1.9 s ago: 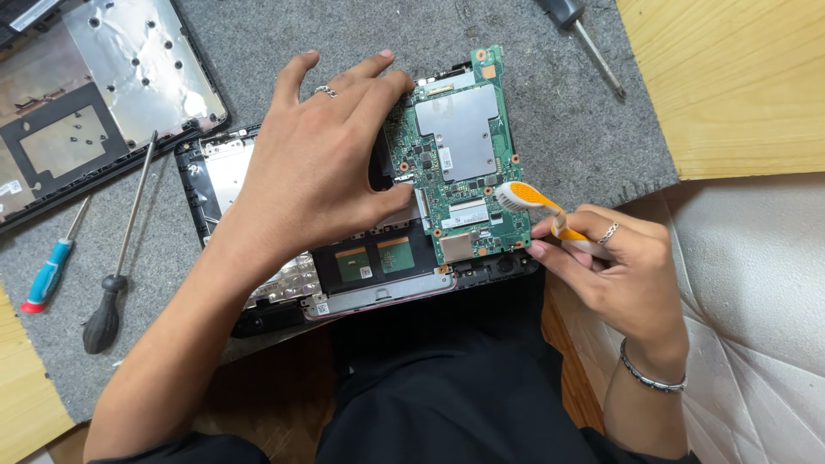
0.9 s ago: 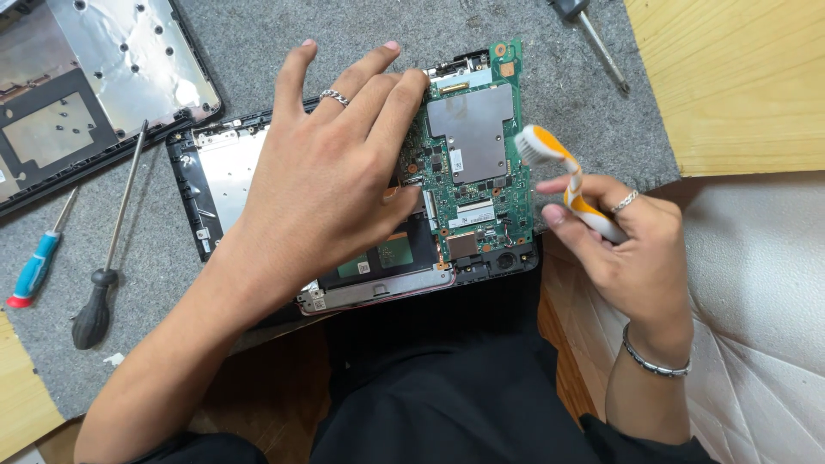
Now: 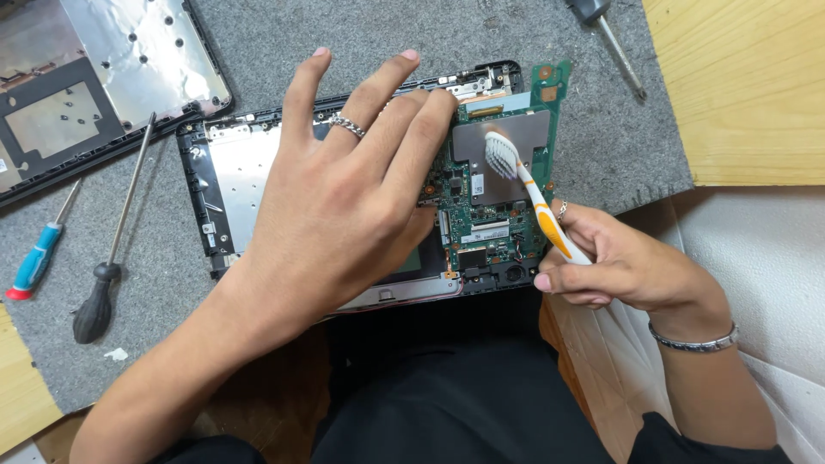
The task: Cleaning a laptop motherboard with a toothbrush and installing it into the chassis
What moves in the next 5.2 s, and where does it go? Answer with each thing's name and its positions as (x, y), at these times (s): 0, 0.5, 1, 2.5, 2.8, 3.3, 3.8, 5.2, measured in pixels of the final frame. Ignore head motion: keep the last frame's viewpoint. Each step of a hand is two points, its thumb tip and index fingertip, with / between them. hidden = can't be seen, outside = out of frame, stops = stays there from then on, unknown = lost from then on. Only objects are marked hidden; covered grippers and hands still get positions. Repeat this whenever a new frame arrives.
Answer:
white and orange toothbrush: (535, 196) (521, 237) (519, 236) (552, 212) (568, 147) (545, 153) (541, 152) (550, 33)
green laptop motherboard: (498, 178) (504, 188) (503, 186) (482, 176) stops
left hand: (402, 190)/(442, 101) (408, 169)/(449, 121) (400, 185)/(452, 120) (410, 190)/(433, 97) (424, 208)/(438, 94) (424, 206)/(449, 90) (420, 204)/(443, 106) unknown
right hand: (537, 285)/(520, 247) (534, 286)/(513, 255) (533, 286)/(505, 247) (562, 275)/(529, 188) (551, 213)/(538, 164) (536, 215)/(537, 163) (536, 213)/(541, 150) (513, 112)/(518, 69)

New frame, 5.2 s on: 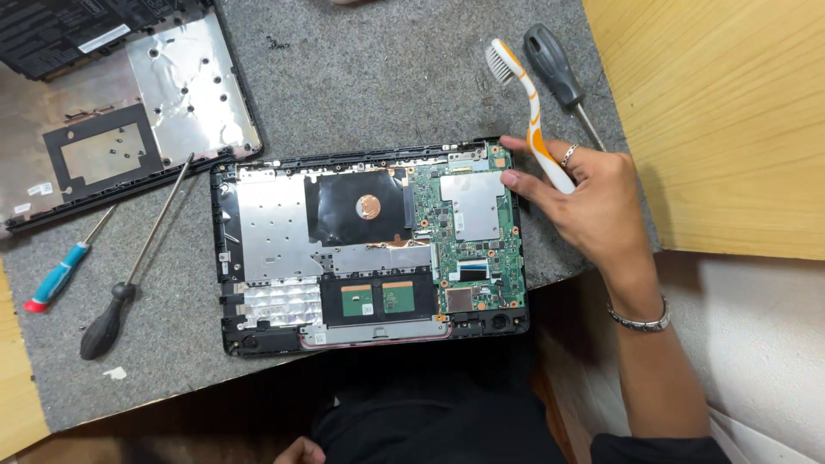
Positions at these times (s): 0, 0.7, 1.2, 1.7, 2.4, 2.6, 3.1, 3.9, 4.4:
white and orange toothbrush: (535, 119) (547, 115) (562, 106) (582, 105) (515, 144) (512, 140) (525, 134) (511, 125) (500, 137)
right hand: (503, 178)/(509, 144) (523, 166)/(520, 141) (534, 155)/(526, 139) (543, 154)/(535, 140) (502, 186)/(503, 159) (501, 187)/(504, 165) (508, 184)/(511, 149) (507, 177)/(518, 150) (505, 177)/(520, 168)

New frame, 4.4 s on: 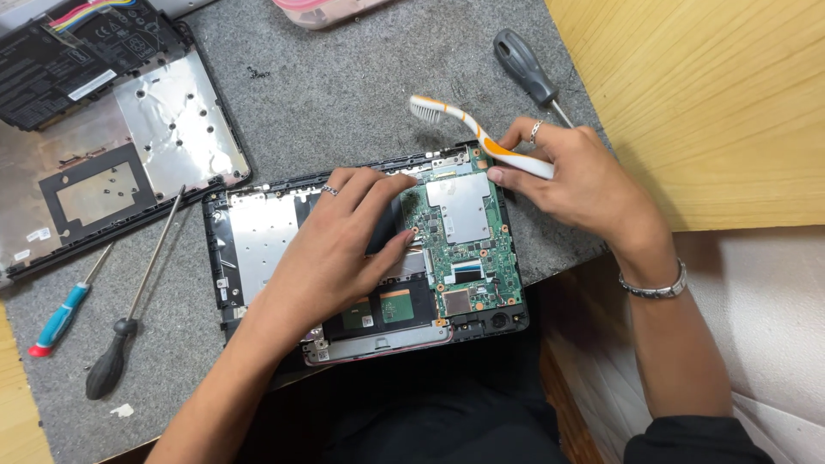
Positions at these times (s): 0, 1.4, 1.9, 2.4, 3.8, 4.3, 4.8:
white and orange toothbrush: (482, 135) (507, 112) (634, 203) (650, 368) (655, 381) (644, 336) (611, 292)
left hand: (412, 232)/(413, 182) (468, 253)/(501, 228) (443, 316)/(481, 264) (454, 315)/(489, 275) (426, 329)/(464, 325) (405, 323)/(420, 307) (419, 327)/(432, 301)
right hand: (491, 174)/(505, 164) (491, 177)/(495, 150) (588, 240)/(571, 252) (609, 415)/(590, 426) (591, 399)/(605, 413) (559, 344)/(581, 363) (526, 306)/(555, 332)

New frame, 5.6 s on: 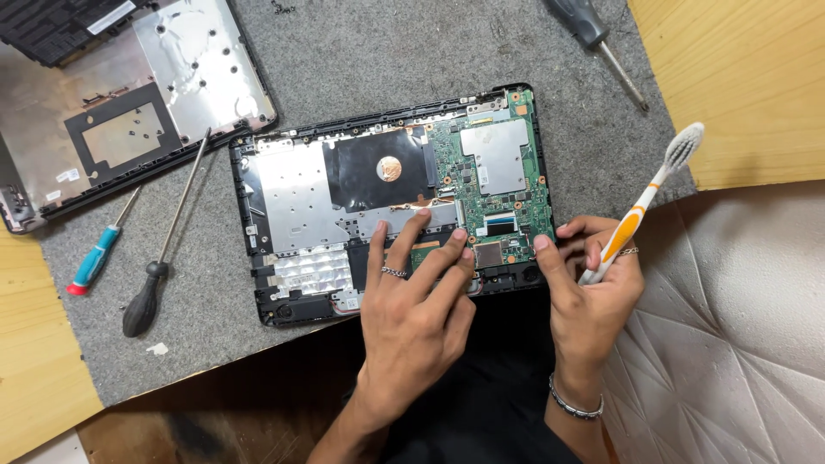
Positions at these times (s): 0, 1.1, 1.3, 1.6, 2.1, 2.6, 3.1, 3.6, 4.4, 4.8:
white and orange toothbrush: (641, 206) (503, 159) (537, 142) (551, 121) (527, 110) (528, 100) (547, 89) (574, 63) (551, 80) (563, 123)
left hand: (461, 282)/(471, 263) (461, 242)/(473, 198) (458, 238)/(475, 199) (458, 237)/(475, 198) (459, 231)/(475, 197) (463, 228)/(477, 199) (465, 231)/(477, 199) (464, 224)/(477, 195) (463, 224)/(477, 202) (468, 233)/(474, 214)
right hand: (542, 235)/(588, 265) (514, 207)/(521, 170) (544, 182)/(540, 160) (536, 167)/(542, 149) (525, 165)/(560, 144) (521, 163)/(552, 132) (518, 159)/(550, 114) (525, 152)/(542, 103) (525, 145)/(541, 102) (527, 136)/(556, 120)

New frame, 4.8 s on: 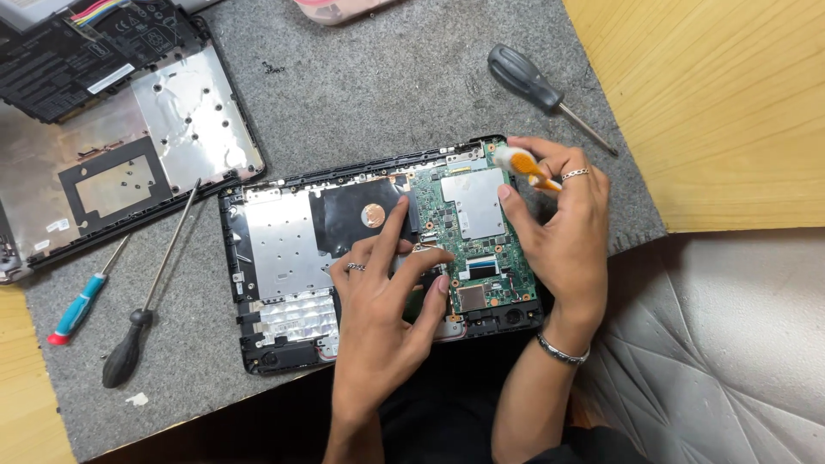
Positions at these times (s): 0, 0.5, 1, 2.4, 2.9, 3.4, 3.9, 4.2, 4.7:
white and orange toothbrush: (534, 173) (557, 235) (581, 280) (400, 235) (417, 219) (416, 214) (438, 250) stops
left hand: (447, 278)/(452, 259) (443, 284)/(448, 269) (444, 274)/(445, 257) (352, 245)/(391, 229) (392, 228)/(402, 223) (390, 230)/(401, 199) (401, 240)/(408, 200) stops
right hand: (501, 185)/(527, 169) (529, 187)/(545, 200) (537, 220)/(562, 238) (499, 224)/(484, 188) (507, 182)/(478, 177) (528, 177)/(509, 168) (524, 269)/(531, 262) (527, 267)/(536, 254) (529, 264)/(534, 264)

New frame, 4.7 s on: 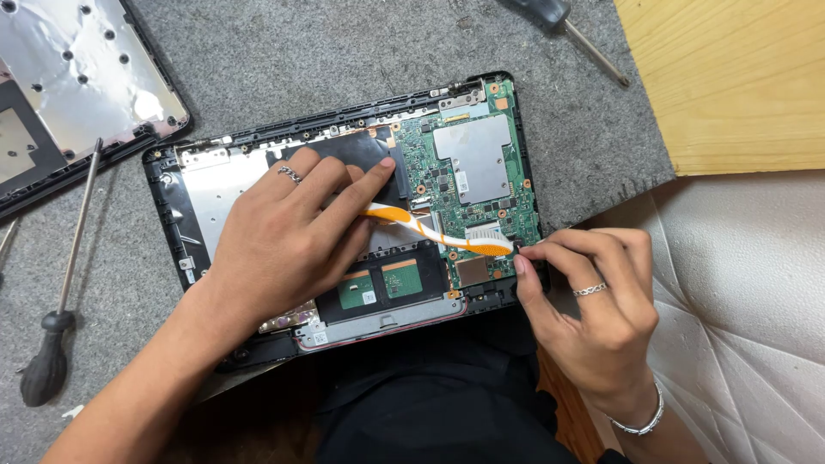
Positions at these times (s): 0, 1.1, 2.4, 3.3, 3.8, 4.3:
white and orange toothbrush: (420, 228) (396, 355) (551, 323) (530, 344) (448, 269) (423, 248)
left hand: (370, 204)/(385, 160) (384, 335)/(403, 297) (490, 297)/(506, 250) (489, 304)/(500, 262) (399, 261)/(411, 211) (375, 255)/(374, 210)
right hand: (523, 249)/(529, 249) (516, 281)/(518, 251) (499, 154)/(484, 94) (511, 239)/(502, 184) (503, 158)/(488, 101) (495, 167)/(491, 111)

